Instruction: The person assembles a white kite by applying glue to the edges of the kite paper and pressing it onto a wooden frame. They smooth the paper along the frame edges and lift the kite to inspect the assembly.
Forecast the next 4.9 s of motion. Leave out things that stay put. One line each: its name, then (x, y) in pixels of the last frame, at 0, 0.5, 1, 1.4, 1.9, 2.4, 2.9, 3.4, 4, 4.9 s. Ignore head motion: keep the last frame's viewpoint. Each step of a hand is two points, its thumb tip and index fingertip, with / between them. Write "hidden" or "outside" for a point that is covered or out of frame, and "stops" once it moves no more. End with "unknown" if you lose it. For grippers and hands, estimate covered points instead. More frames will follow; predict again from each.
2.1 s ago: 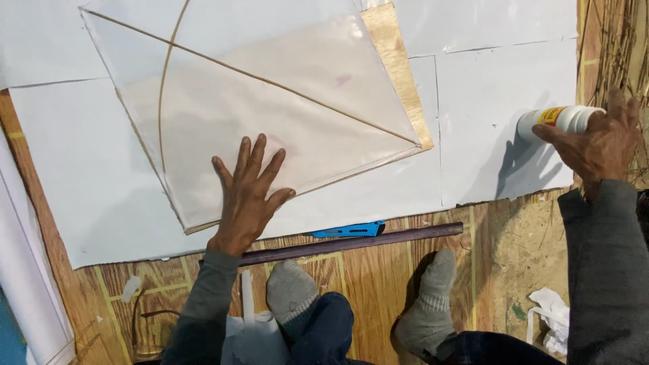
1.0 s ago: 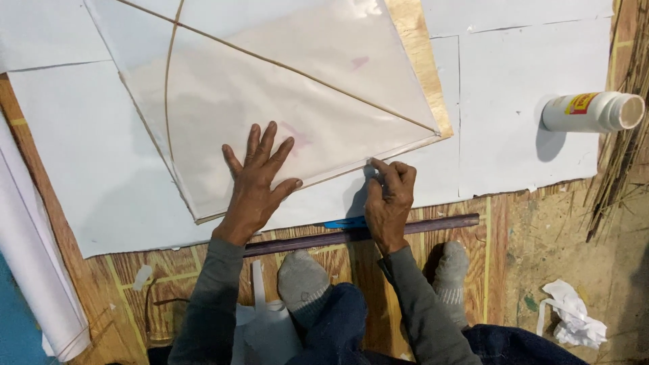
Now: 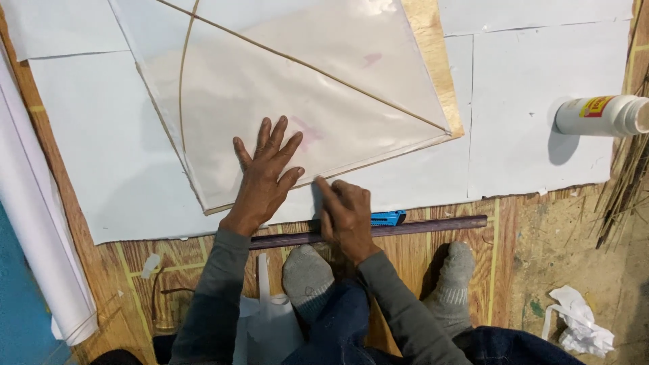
left hand: (302, 167)/(303, 135) (301, 167)/(303, 136) (284, 163)/(300, 137) (280, 161)/(297, 140) (281, 161)/(298, 138) (279, 161)/(296, 139) (283, 162)/(300, 140) (241, 189)/(239, 160) (235, 200)/(229, 168) (230, 203)/(225, 168)
right hand: (327, 205)/(318, 181) (346, 191)/(348, 167) (291, 213)/(286, 188) (269, 224)/(262, 203) (288, 213)/(283, 183) (409, 170)/(413, 144) (315, 202)/(317, 175) (302, 208)/(298, 184) (301, 206)/(294, 183) (541, 147)/(567, 147)

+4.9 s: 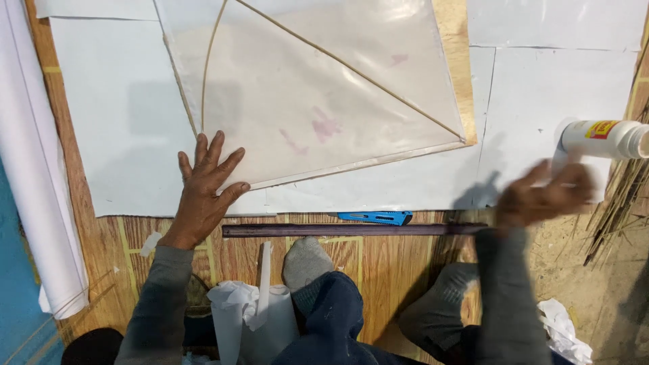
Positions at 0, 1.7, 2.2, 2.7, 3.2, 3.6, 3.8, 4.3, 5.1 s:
left hand: (245, 185)/(243, 150) (230, 184)/(244, 154) (221, 179)/(241, 156) stops
right hand: (554, 160)/(578, 162) (407, 163)/(424, 153) (287, 204)/(280, 180) (263, 211)/(252, 187) (244, 218)/(230, 196) (234, 220)/(217, 200) (230, 218)/(216, 199) (225, 220)/(212, 199) (252, 214)/(249, 194)

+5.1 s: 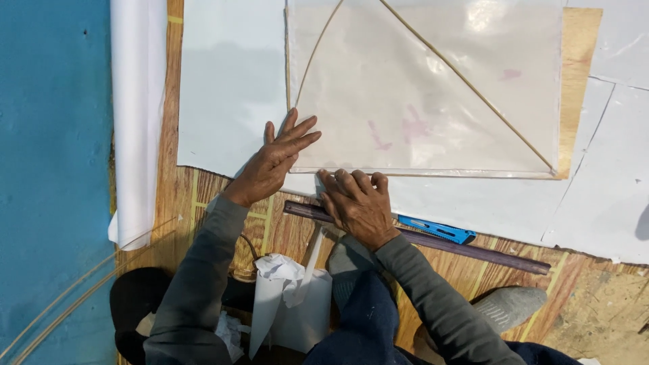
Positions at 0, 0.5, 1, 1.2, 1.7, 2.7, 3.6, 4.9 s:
right hand: (321, 195)/(323, 176) (323, 195)/(323, 178) (308, 193)/(309, 171) (308, 195)/(310, 175) (331, 193)/(334, 175) (362, 194)/(367, 178) (439, 192)/(433, 165) (467, 197)/(464, 170)

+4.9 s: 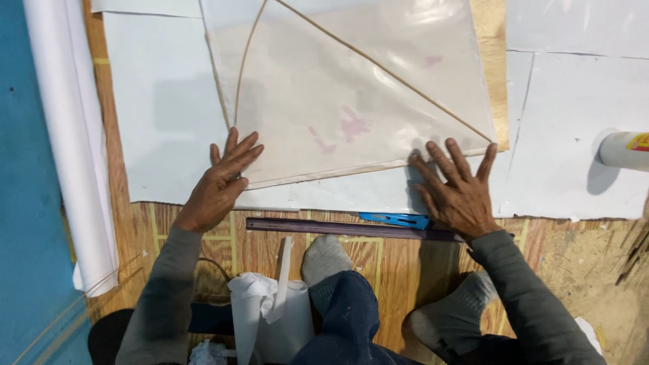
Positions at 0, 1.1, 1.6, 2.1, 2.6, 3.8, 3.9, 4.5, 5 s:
white translucent kite with bamboo frame: (339, 44) (349, 48) (363, 43) (362, 41) (347, 31) (341, 29) (341, 29) (335, 30) (335, 30)
left hand: (245, 182)/(266, 147) (238, 165)/(226, 140) (253, 160)/(243, 135) (291, 165)/(274, 132) (422, 160)/(439, 133) (423, 150)/(428, 133) (422, 149)/(428, 133) (415, 146)/(427, 134) (416, 145)/(427, 134)
right hand: (416, 185)/(409, 160) (511, 154)/(528, 130) (515, 149)/(527, 129) (517, 141)/(528, 124) (497, 136)/(508, 121) (487, 140)/(494, 120) (488, 139)/(495, 117) (498, 122)/(531, 100) (492, 151)/(527, 132)

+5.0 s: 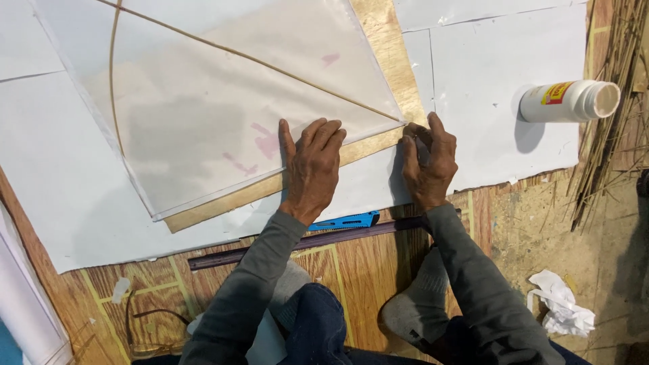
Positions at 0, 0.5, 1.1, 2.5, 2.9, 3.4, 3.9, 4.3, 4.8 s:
white translucent kite with bamboo frame: (223, 50) (223, 50) (223, 50) (223, 50) (223, 50) (248, 42) stops
left hand: (335, 147)/(343, 134) (336, 147)/(342, 134) (336, 146)/(343, 132) (272, 173)/(263, 153) (266, 170)/(264, 152) (250, 187)/(232, 164) (247, 194)/(232, 176) (237, 192)/(232, 175) (234, 193)/(229, 174)
right hand: (409, 136)/(434, 112) (405, 125)/(422, 101) (429, 96)/(449, 72) (320, 196)/(301, 167) (313, 195)/(298, 165) (376, 130)/(388, 86) (307, 210)/(284, 186) (296, 207)/(274, 183) (309, 192)/(295, 157)

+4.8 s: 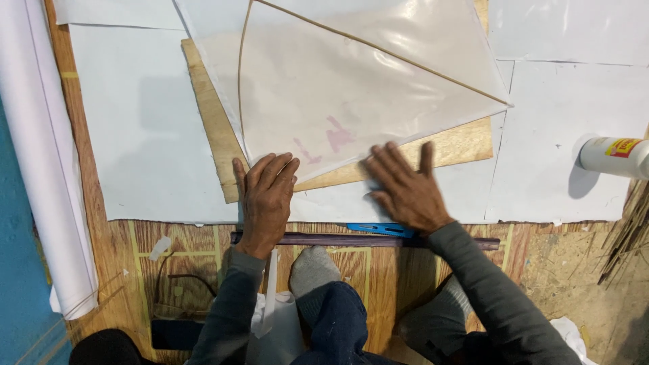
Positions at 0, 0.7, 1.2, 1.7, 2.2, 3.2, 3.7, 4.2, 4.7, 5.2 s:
white translucent kite with bamboo frame: (349, 38) (349, 38) (349, 38) (349, 38) (349, 38) (349, 38) (349, 38) (349, 38) (347, 25) (345, 21)
left hand: (294, 177)/(295, 159) (295, 181)/(295, 160) (277, 198)/(265, 172) (263, 190)/(265, 171) (261, 190)/(256, 167) (244, 196)/(221, 163) (276, 184)/(233, 156) (271, 179)/(224, 151) (252, 179)/(252, 161) (270, 156)/(261, 131)
right hand: (368, 192)/(361, 156) (342, 152)/(378, 110) (344, 155)/(371, 114) (343, 155)/(373, 114) (303, 150)/(309, 115) (219, 164)/(216, 120) (317, 130)/(314, 87) (472, 78)/(498, 40) (472, 83)/(500, 58) (488, 113)/(515, 97)

